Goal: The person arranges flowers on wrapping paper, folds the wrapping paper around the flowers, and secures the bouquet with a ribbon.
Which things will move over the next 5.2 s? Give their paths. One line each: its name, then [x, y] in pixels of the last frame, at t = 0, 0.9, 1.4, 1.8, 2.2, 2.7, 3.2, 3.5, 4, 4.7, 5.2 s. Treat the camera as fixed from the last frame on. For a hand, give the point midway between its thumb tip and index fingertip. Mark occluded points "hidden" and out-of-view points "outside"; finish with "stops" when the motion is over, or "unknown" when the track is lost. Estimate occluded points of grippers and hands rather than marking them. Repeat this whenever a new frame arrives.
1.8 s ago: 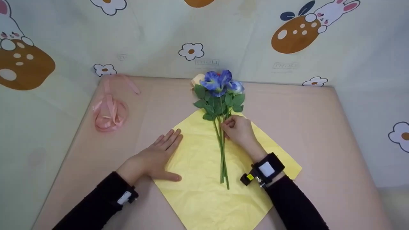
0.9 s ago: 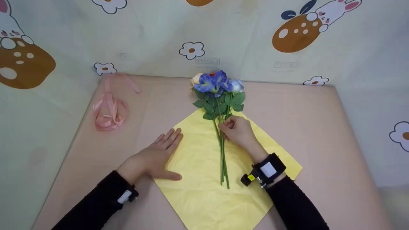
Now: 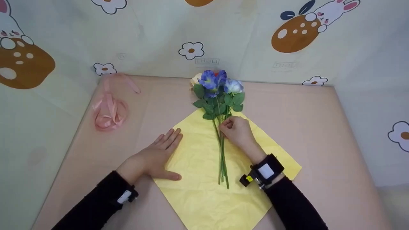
yellow and orange wrapping paper: [219, 167] [219, 167] [219, 167] [219, 167] [219, 167] [219, 167] [219, 167] [219, 168] [219, 167] [219, 158] [219, 157]
right hand: [218, 128] [218, 130] [230, 129] [247, 156] [254, 185] [253, 195] [252, 194] [252, 194] [255, 189] [255, 179] [255, 178]

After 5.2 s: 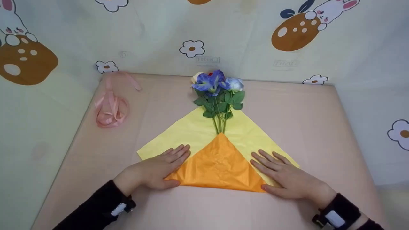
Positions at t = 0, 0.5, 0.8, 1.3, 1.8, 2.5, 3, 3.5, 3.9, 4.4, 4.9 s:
left hand: [182, 169] [182, 170] [182, 170] [182, 170] [206, 173] [213, 171] [197, 171] [178, 168] unknown
right hand: [254, 175] [255, 177] [255, 177] [255, 177] [233, 177] [225, 174] [243, 176] [256, 175] [257, 175] [256, 175] [247, 170]

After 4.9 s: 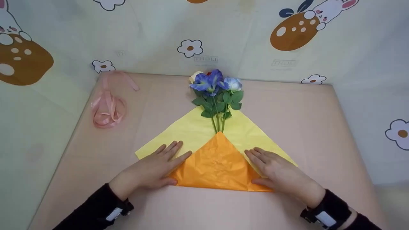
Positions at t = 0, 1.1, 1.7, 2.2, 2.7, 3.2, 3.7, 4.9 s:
yellow and orange wrapping paper: [217, 154] [217, 154] [217, 154] [216, 154] [218, 153] [221, 152] [218, 153] [230, 149]
left hand: [182, 170] [157, 151] [142, 153] [159, 155] [167, 169] [189, 163] [182, 185] [211, 173]
right hand: [246, 170] [220, 183] unknown

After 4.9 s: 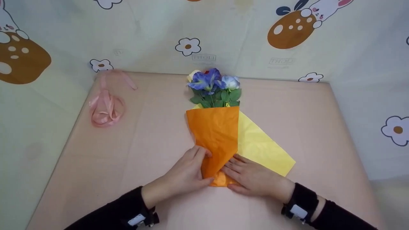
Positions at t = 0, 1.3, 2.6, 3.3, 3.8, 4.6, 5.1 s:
left hand: [210, 170] [223, 155] [223, 156] [222, 156] [199, 131] [213, 150] [211, 149]
right hand: [222, 177] [230, 171] [241, 165] [219, 189] [220, 190] [220, 185] [223, 175]

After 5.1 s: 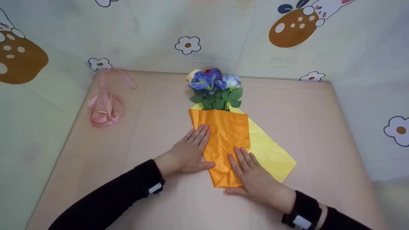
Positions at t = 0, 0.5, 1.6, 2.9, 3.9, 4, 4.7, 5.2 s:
right hand: [223, 176] [215, 196] [215, 205] stops

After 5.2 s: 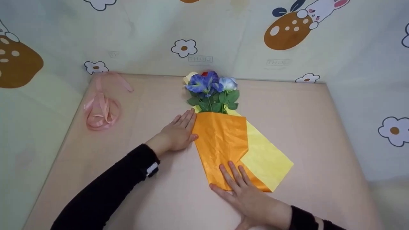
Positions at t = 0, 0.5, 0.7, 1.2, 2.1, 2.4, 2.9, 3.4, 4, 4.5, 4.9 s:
right hand: [217, 213] [217, 212] [216, 209] [219, 191] [273, 147] [276, 156] [279, 175] [271, 190] [265, 194] [245, 174] [236, 171]

